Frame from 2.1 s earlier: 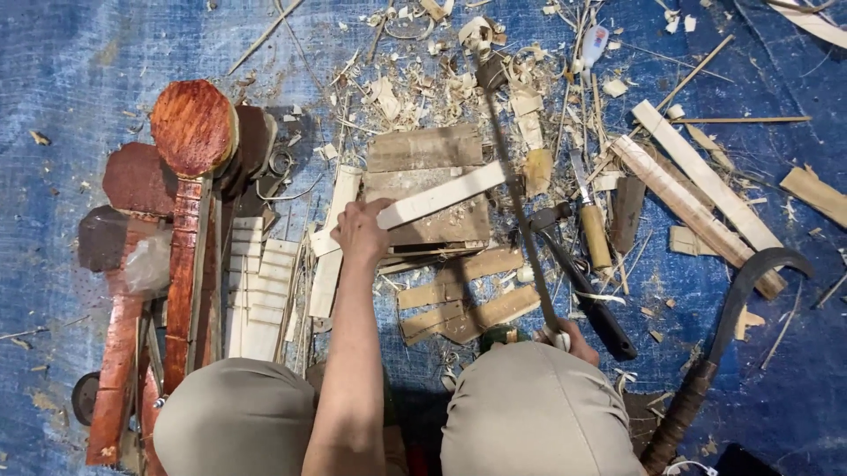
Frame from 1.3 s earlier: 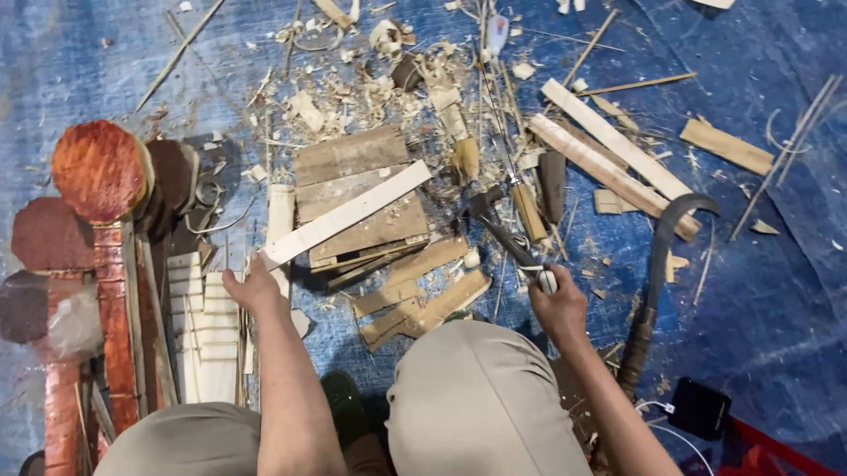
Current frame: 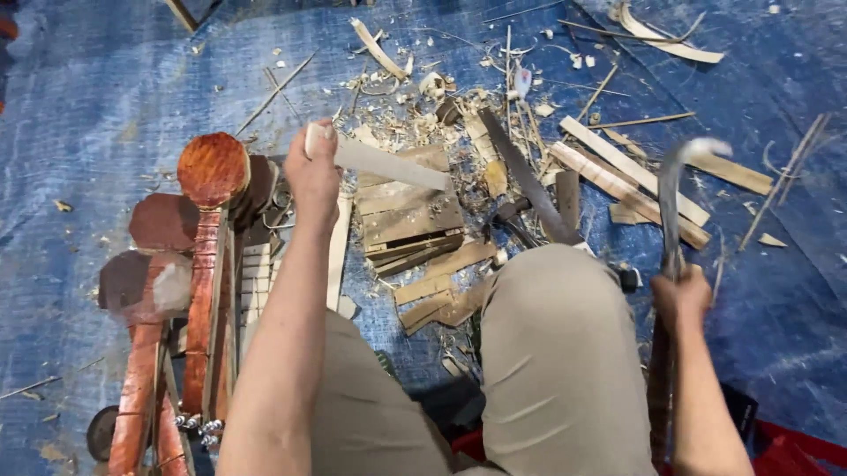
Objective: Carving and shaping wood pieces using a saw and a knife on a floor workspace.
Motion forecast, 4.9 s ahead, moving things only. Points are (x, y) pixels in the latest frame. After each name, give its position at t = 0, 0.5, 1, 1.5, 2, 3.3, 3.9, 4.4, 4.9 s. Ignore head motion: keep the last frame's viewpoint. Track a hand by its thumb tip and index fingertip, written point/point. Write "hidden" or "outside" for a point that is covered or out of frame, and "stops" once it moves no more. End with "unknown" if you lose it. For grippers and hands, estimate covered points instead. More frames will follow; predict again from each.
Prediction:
long-handled hooked knife: (670, 264) (781, 104) (481, 173) (457, 170) (461, 187) (473, 183) (485, 148) (469, 144) (403, 226)
pale flat wood strip: (377, 161) (294, 200) (358, 259) (352, 232) (338, 215) (353, 198) (321, 191) (286, 138) (280, 134)
slatted wooden work block: (408, 209) (408, 209) (408, 209) (401, 197) (398, 199) (409, 181) (396, 189) stops
left hand: (330, 133)/(332, 122) (237, 106)/(234, 102) (370, 197)/(357, 193) (370, 217)/(360, 229) (367, 221)/(357, 221) (384, 225)/(374, 228) (355, 166)/(346, 176) (231, 106)/(233, 107) (219, 101)/(228, 106)
right hand: (658, 283)/(671, 279) (727, 26)/(730, 26) (469, 176)/(475, 176) (445, 180)/(452, 172) (458, 201)/(457, 195) (466, 200)/(470, 192) (479, 162)/(479, 162) (472, 180)/(475, 167) (419, 275)/(425, 268)

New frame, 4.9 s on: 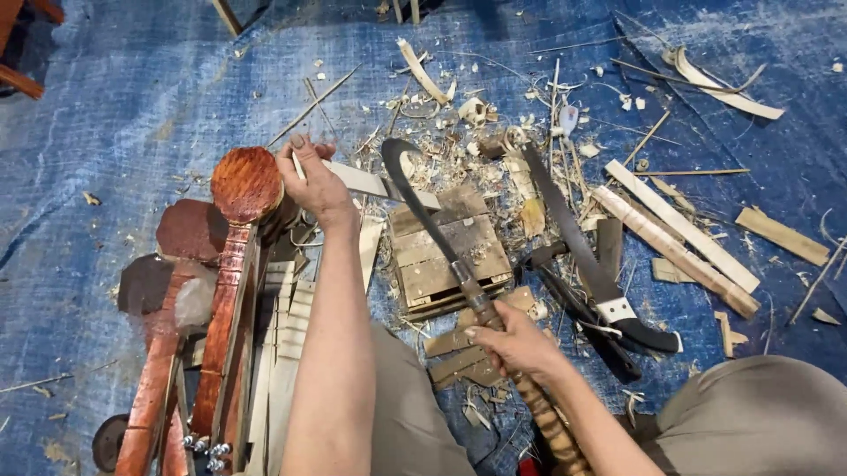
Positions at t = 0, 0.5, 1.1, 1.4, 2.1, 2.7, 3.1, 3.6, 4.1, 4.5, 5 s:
long-handled hooked knife: (470, 284) (464, 292) (476, 288) (484, 268) (689, 182) (706, 229) (698, 198) (704, 198) (655, 237) (484, 277) (479, 277)
pale flat wood strip: (364, 181) (371, 177) (379, 172) (365, 171) (322, 308) (401, 285) stops
pale flat wood strip: (369, 251) (369, 251) (369, 251) (369, 251) (369, 251) (369, 251) (371, 271) (372, 268) (318, 224) (387, 162) (390, 169)
left hand: (293, 132)/(299, 136) (283, 136)/(293, 141) (293, 138)/(296, 138) (300, 148)/(298, 154) (293, 374)/(293, 362) (334, 356)/(332, 359) (355, 331)/(349, 339) (349, 321)/(341, 323) (254, 217)/(245, 227) (353, 128)/(343, 134) (347, 135)/(335, 132)
right hand: (471, 332)/(477, 323) (467, 332)/(472, 326) (477, 324)/(482, 321) (486, 311)/(489, 307) (677, 220)/(655, 205) (679, 223)/(676, 221) (679, 232)/(674, 227) (685, 235)/(683, 232) (627, 274)/(637, 260) (496, 327)/(508, 295) (473, 313)/(478, 306)

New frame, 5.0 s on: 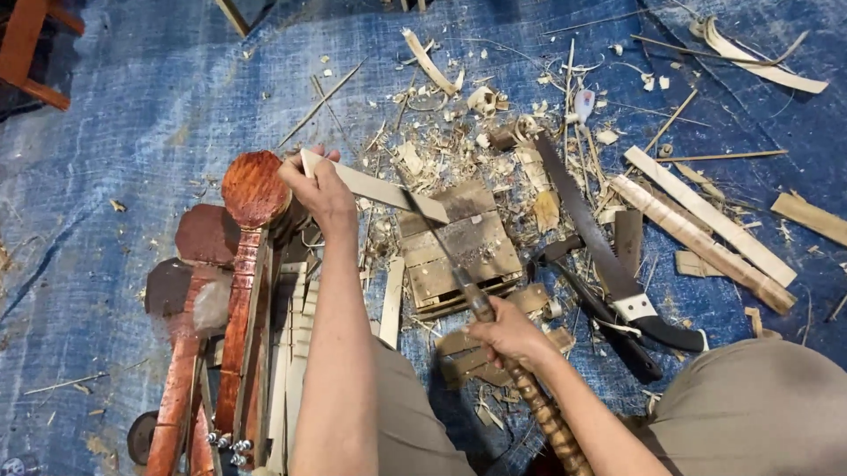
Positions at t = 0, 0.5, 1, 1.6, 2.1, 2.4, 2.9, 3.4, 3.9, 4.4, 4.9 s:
long-handled hooked knife: (474, 294) (472, 301) (462, 294) (458, 296) (452, 296) (451, 298) (461, 301) (457, 298) (445, 301) (458, 303) (475, 305)
pale flat wood strip: (375, 188) (366, 186) (373, 185) (370, 189) (367, 195) (362, 200) (365, 202) (362, 194) stops
left hand: (326, 158)/(313, 155) (297, 154)/(311, 147) (304, 161)/(315, 155) (314, 158)/(321, 150) (297, 163)/(313, 158) (279, 161)/(310, 168) (288, 161)/(315, 168) (292, 152)/(319, 167) (303, 149)/(327, 167) (307, 145)/(330, 154) (309, 145)/(330, 162)
right hand: (467, 332)/(474, 324) (467, 339)/(471, 329) (464, 344)/(462, 326) (458, 343)/(462, 331) (453, 343)/(460, 333) (454, 344)/(461, 334) (459, 348)/(467, 340) (456, 352)/(462, 341) (453, 358)/(458, 347) (459, 354)/(469, 346) (474, 353)/(478, 339)

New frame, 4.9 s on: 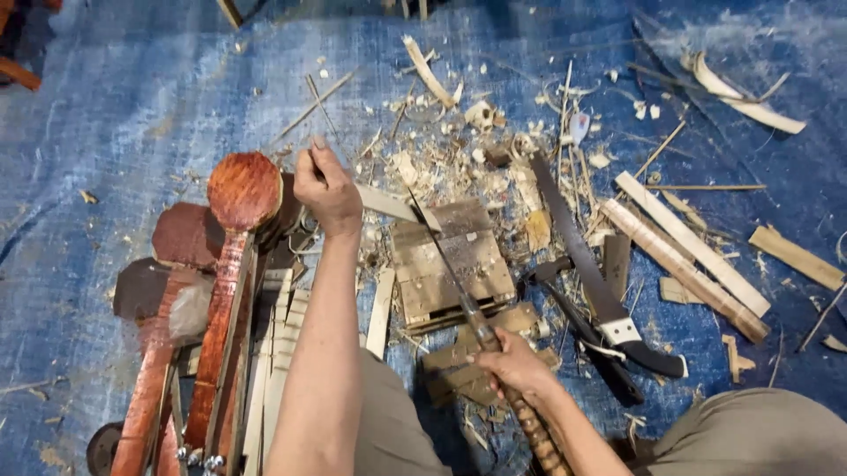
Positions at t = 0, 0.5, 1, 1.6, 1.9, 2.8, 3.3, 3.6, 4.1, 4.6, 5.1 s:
long-handled hooked knife: (474, 315) (470, 319) (451, 321) (474, 310) (452, 318) (447, 315) (462, 312) (448, 316) (451, 311) (452, 315) (450, 319)
left hand: (318, 143)/(337, 163) (321, 146)/(337, 170) (322, 140)/(336, 167) (327, 140)/(337, 167) (331, 139)/(337, 168) (326, 145)/(332, 172) (337, 140)/(339, 174) stops
right hand: (472, 364)/(475, 350) (467, 369)/(475, 357) (456, 380)/(465, 367) (472, 362)/(479, 353) (456, 374)/(467, 369) (449, 375)/(463, 368) (461, 364)/(471, 358) (452, 374)/(466, 368) stops

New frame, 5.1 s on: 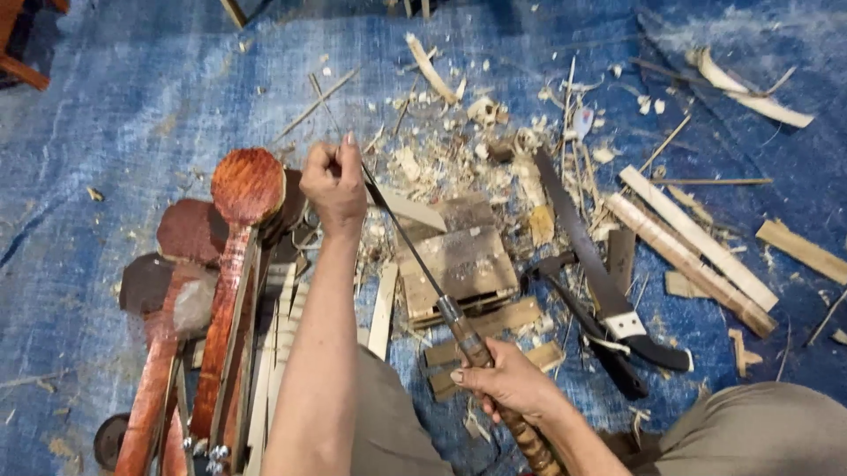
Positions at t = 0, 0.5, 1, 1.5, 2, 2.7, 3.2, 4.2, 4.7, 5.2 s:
long-handled hooked knife: (453, 315) (452, 317) (463, 312) (477, 310) (453, 312) (480, 310) (469, 317) (474, 311) (471, 303) (491, 307)
pale flat wood strip: (390, 200) (390, 200) (395, 200) (392, 203) (390, 203) (395, 201) (384, 208) (363, 205) (369, 196) (380, 197)
left hand: (345, 135)/(345, 166) (349, 136)/(346, 169) (347, 138)/(344, 172) (353, 137)/(349, 171) (344, 136)/(340, 169) (358, 134)/(351, 167) (347, 137)/(341, 170) (315, 154)/(293, 155) (327, 152)/(310, 151) (341, 156)/(326, 155)
right hand: (453, 374)/(469, 367) (456, 374)/(477, 370) (460, 369)/(477, 364) (478, 362)/(476, 347) (453, 372)/(468, 365) (476, 359)/(481, 352) (470, 361)/(477, 354) (480, 355)/(480, 347) (475, 360)/(483, 353) (494, 353)/(502, 352)

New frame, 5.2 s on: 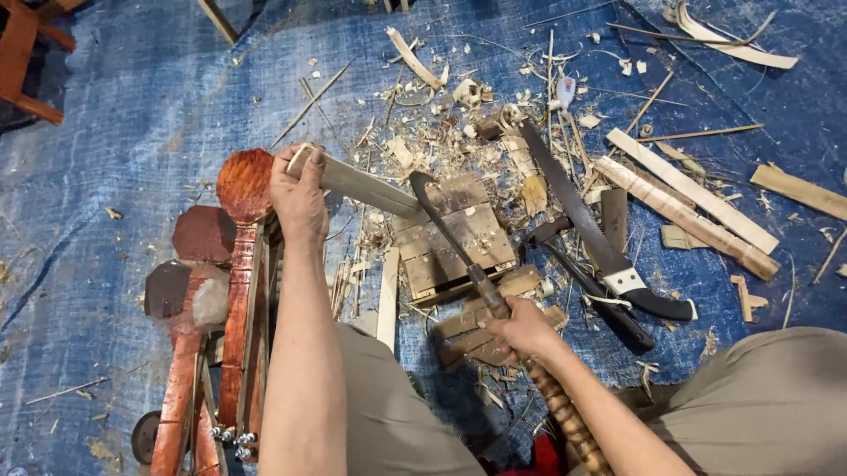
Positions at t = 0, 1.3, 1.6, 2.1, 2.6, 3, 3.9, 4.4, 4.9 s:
long-handled hooked knife: (482, 282) hidden (482, 273) (493, 284) (573, 97) (540, 242) (529, 246) stops
pale flat wood strip: (357, 184) (357, 180) (349, 184) (346, 190) (403, 132) (398, 269) (393, 264) stops
small white glue bottle: (565, 91) (565, 91) (565, 91) (565, 91) (565, 91) (565, 91) (557, 89) (624, 77) (624, 104)
left hand: (315, 148)/(303, 149) (312, 137)/(300, 140) (294, 140)/(273, 140) (286, 144)/(270, 145) (414, 146)/(410, 137) (452, 214)/(445, 210) (450, 250)/(433, 218) (453, 245)/(433, 217) (455, 239)/(434, 216)

